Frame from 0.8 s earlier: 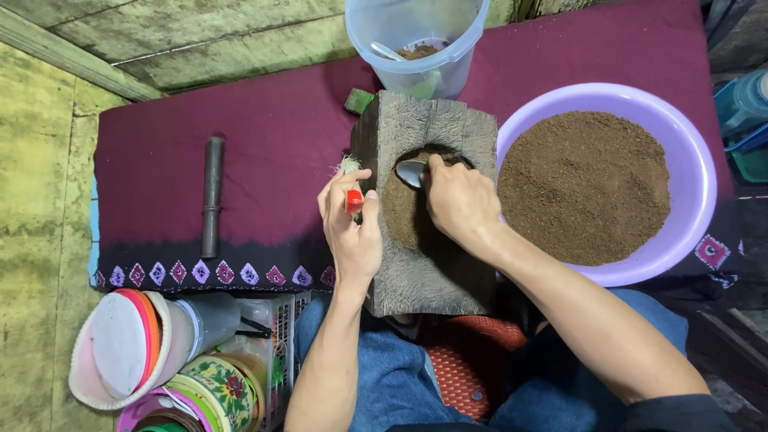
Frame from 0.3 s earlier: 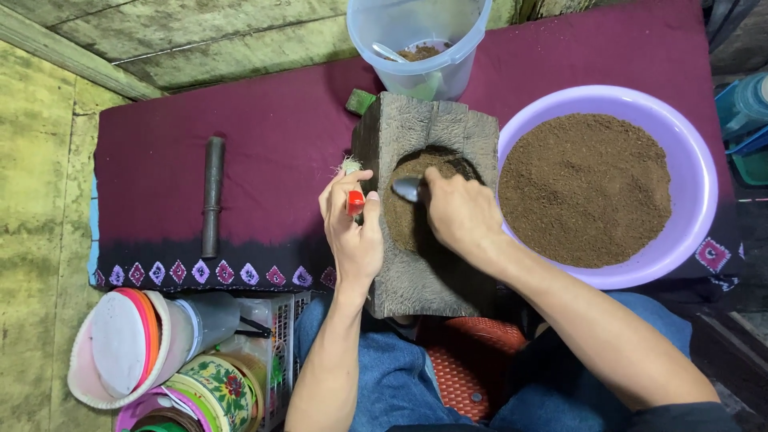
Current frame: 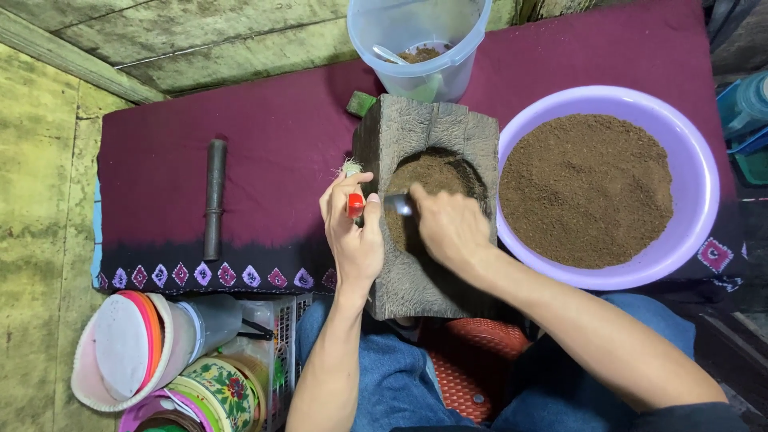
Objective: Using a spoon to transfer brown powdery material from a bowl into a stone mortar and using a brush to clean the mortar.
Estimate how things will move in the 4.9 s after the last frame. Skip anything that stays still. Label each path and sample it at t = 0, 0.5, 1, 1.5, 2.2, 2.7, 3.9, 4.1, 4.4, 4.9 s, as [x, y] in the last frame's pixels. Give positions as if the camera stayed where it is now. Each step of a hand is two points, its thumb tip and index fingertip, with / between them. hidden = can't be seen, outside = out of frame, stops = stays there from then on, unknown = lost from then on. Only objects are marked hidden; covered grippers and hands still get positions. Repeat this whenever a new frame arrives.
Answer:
metal spoon: [402, 205] [407, 189] [414, 191] [426, 228] [423, 227] [434, 220] [405, 211] [423, 240] [420, 189] [419, 220]
right hand: [426, 199]/[414, 195] [429, 190]/[422, 188] [438, 194]/[436, 188] [460, 220]/[442, 208] [457, 220]/[445, 220] [471, 215]/[452, 211] [428, 207]/[417, 206] [459, 228]/[436, 225] [443, 189]/[437, 186] [445, 219]/[436, 214]

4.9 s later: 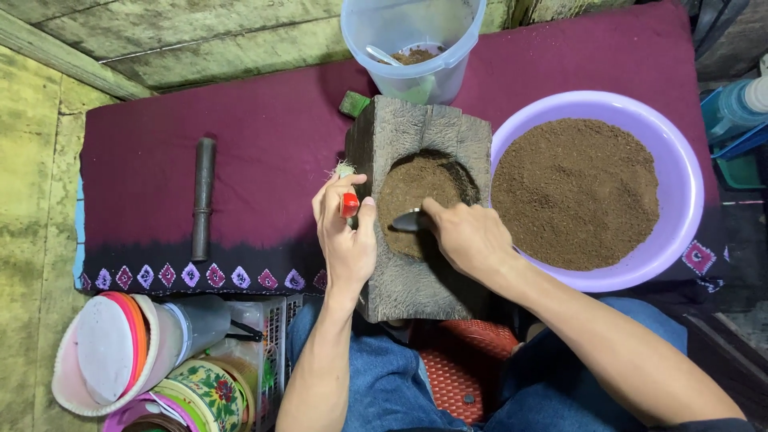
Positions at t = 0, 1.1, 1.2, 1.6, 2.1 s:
metal spoon: [410, 221] [407, 236] [417, 241] [403, 218] [409, 216]
right hand: [437, 219]/[428, 215] [440, 222]/[418, 220] [451, 228]/[432, 228] [434, 213]/[418, 207] [447, 205]/[424, 197]

